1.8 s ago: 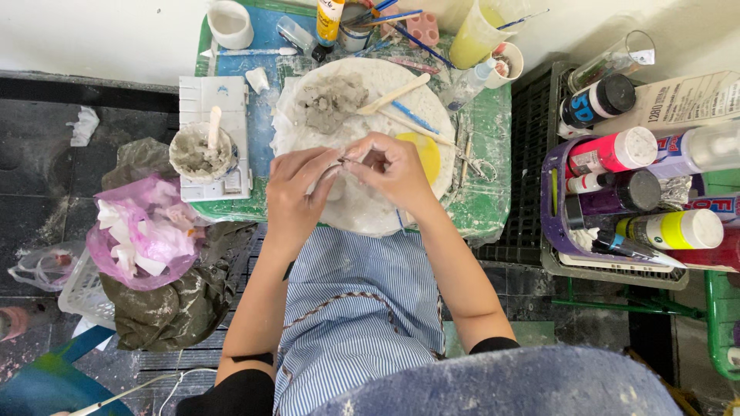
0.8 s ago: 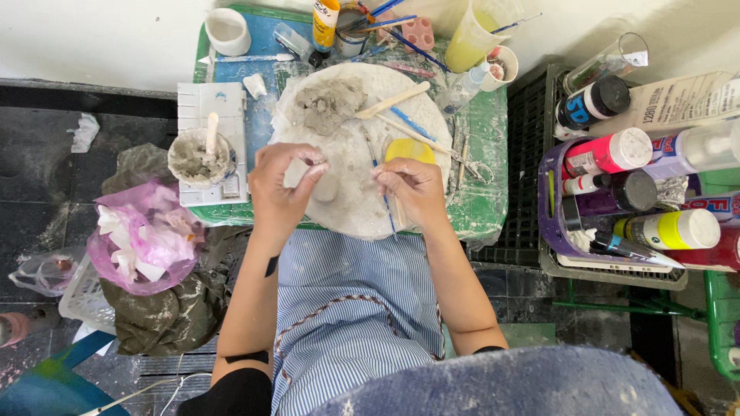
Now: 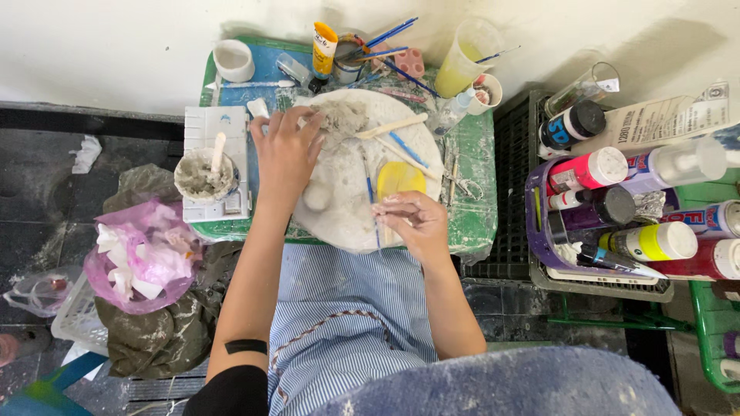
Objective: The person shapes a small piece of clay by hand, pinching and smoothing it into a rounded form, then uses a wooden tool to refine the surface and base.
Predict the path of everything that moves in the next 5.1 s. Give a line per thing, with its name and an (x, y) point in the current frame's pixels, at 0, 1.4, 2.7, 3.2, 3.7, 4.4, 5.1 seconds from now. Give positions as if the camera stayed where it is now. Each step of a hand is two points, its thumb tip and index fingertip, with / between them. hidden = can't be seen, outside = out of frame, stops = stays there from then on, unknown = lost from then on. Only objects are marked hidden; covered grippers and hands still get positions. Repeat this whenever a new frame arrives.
small rounded clay pot: (317, 194) (317, 194) (317, 194) (317, 194) (317, 194) (292, 181) (324, 227)
small bit of clay: (378, 213) (364, 239) (361, 237) (363, 237) (381, 213) (409, 199) (406, 202)
left hand: (320, 141)/(320, 117) (367, 257)/(363, 238) (366, 257)/(364, 242) (364, 255)/(364, 242) (314, 205)/(293, 160) (303, 190)/(291, 154) (343, 240)/(325, 204)
right hand: (384, 218)/(391, 200) (367, 243)/(380, 229) (376, 249)/(378, 238) (374, 252)/(376, 239) (385, 220)/(388, 212) (415, 195)/(413, 191) (416, 200)/(413, 198)

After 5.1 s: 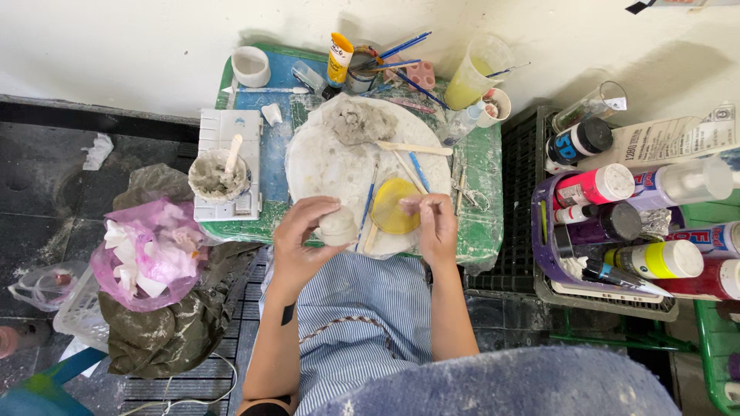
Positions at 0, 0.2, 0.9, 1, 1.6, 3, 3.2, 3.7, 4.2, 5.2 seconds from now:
small rounded clay pot: (336, 226) (342, 228) (349, 219) (351, 220) (353, 219) (357, 226) (357, 223) (358, 232) stops
small bit of clay: (414, 207) (405, 220) (358, 247) (366, 245) (380, 239) (395, 238) (399, 240) (390, 239) (380, 248) (371, 236)
left hand: (352, 241)/(336, 205) (354, 243)/(342, 208) (348, 241)/(345, 205) (352, 241)/(347, 206) (353, 235)/(346, 200) (363, 246)/(358, 210) (358, 245)/(358, 210) (370, 249)/(353, 218) (364, 247)/(350, 222) (362, 248)/(336, 226)
right hand: (424, 205)/(421, 204) (410, 221)/(409, 218) (366, 255)/(367, 248) (377, 250)/(377, 244) (389, 236)/(385, 234) (396, 242)/(400, 235) (400, 239)/(403, 235) (400, 241)/(402, 237) (387, 254)/(392, 247) (377, 240)/(378, 230)

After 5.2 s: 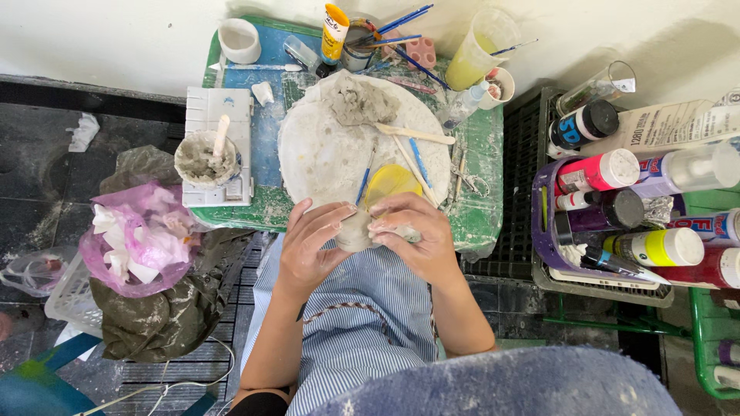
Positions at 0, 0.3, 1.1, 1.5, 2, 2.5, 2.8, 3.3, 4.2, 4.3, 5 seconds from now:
small rounded clay pot: (354, 231) (354, 227) (368, 226) (347, 231) (347, 237) (336, 252) (339, 221) (338, 222) (346, 253) stops
small bit of clay: (372, 232) (381, 208) (384, 223) (385, 230) (380, 233) (359, 241) (381, 232) (384, 215) (362, 241) (359, 242) hidden
left hand: (362, 244)/(335, 223) (360, 241)/(338, 224) (367, 236)/(355, 216) (365, 258)/(351, 207) (365, 262)/(347, 213) (330, 282)/(340, 225) (354, 243)/(338, 203) (354, 245)/(332, 207) (355, 283)/(341, 238) (354, 284)/(342, 239) (358, 278)/(344, 233)
right hand: (379, 237)/(379, 226) (386, 219)/(385, 211) (390, 214)/(383, 205) (392, 230)/(396, 220) (390, 237)/(393, 229) (362, 247)/(366, 237) (383, 237)/(392, 221) (389, 222)/(396, 209) (369, 247)/(364, 238) (367, 246)/(363, 237) (367, 254)/(362, 233)

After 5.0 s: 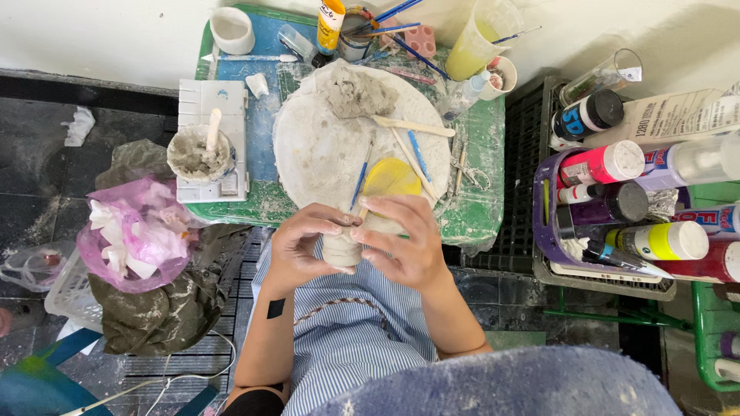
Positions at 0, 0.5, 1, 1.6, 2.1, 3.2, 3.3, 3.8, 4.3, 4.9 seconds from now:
small rounded clay pot: (341, 247) (340, 243) (348, 245) (354, 234) (357, 245) (352, 249) (352, 250) (355, 248) stops
left hand: (354, 275)/(339, 230) (354, 272)/(337, 227) (360, 267)/(348, 230) (362, 251)/(353, 224) (368, 264)/(354, 236) (359, 282)/(349, 230) (359, 282)/(348, 231) (364, 278)/(351, 229) (369, 276)/(355, 228) (372, 266)/(357, 234)
right hand: (362, 252)/(357, 231) (371, 254)/(363, 236) (365, 263)/(365, 230) (383, 257)/(382, 217) (411, 248)/(375, 229) (378, 250)/(372, 234) (372, 250)/(371, 235) (388, 257)/(378, 233) (396, 254)/(379, 231) (397, 248)/(382, 227)

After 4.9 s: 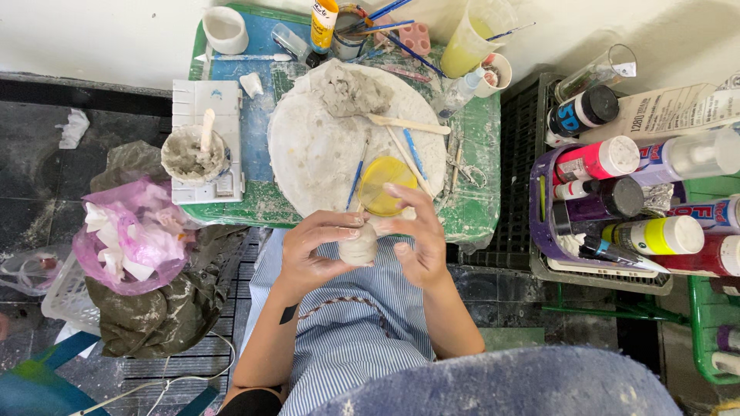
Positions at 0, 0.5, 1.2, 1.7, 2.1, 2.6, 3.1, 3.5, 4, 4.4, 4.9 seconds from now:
small rounded clay pot: (357, 244) (359, 239) (361, 246) (343, 243) (340, 244) (343, 245) (342, 245) (346, 247) (350, 243) stops
left hand: (371, 265)/(355, 233) (367, 255)/(354, 227) (372, 260)/(339, 229) (343, 275)/(334, 200) (322, 267)/(344, 204) (313, 253)/(357, 218) (312, 253)/(356, 222) (318, 251)/(361, 226) (325, 248)/(363, 221) (328, 253)/(364, 224) (334, 261)/(363, 225)
right hand: (395, 246)/(380, 226) (395, 249)/(384, 224) (406, 246)/(376, 231) (388, 256)/(366, 229) (372, 265)/(362, 232) (375, 259)/(365, 230) (384, 260)/(368, 239) (382, 258)/(364, 236) (390, 255)/(370, 234) (395, 249)/(369, 230) (400, 249)/(371, 238)

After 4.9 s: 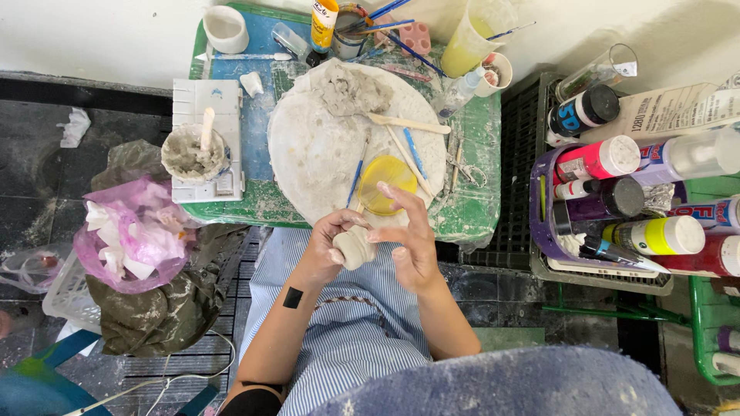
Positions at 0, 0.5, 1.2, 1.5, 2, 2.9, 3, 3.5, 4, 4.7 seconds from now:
small rounded clay pot: (354, 246) (343, 238) (344, 237) (346, 237) (339, 237) (354, 244) (355, 243) (355, 234) stops
left hand: (334, 260)/(363, 224) (318, 243)/(353, 214) (319, 244)/(355, 211) (320, 245)/(354, 215) (311, 242)/(351, 214) (367, 263)/(328, 227) (368, 257)/(332, 226) (366, 243)/(335, 226) (359, 239)/(339, 240) (351, 237)/(329, 243)
right hand: (400, 249)/(371, 237) (390, 248)/(368, 228) (391, 245)/(363, 231) (400, 241)/(370, 225) (385, 257)/(361, 237) (387, 257)/(376, 232) (385, 258)/(373, 233) (388, 253)/(374, 227) (392, 254)/(376, 223) (383, 251)/(376, 222)

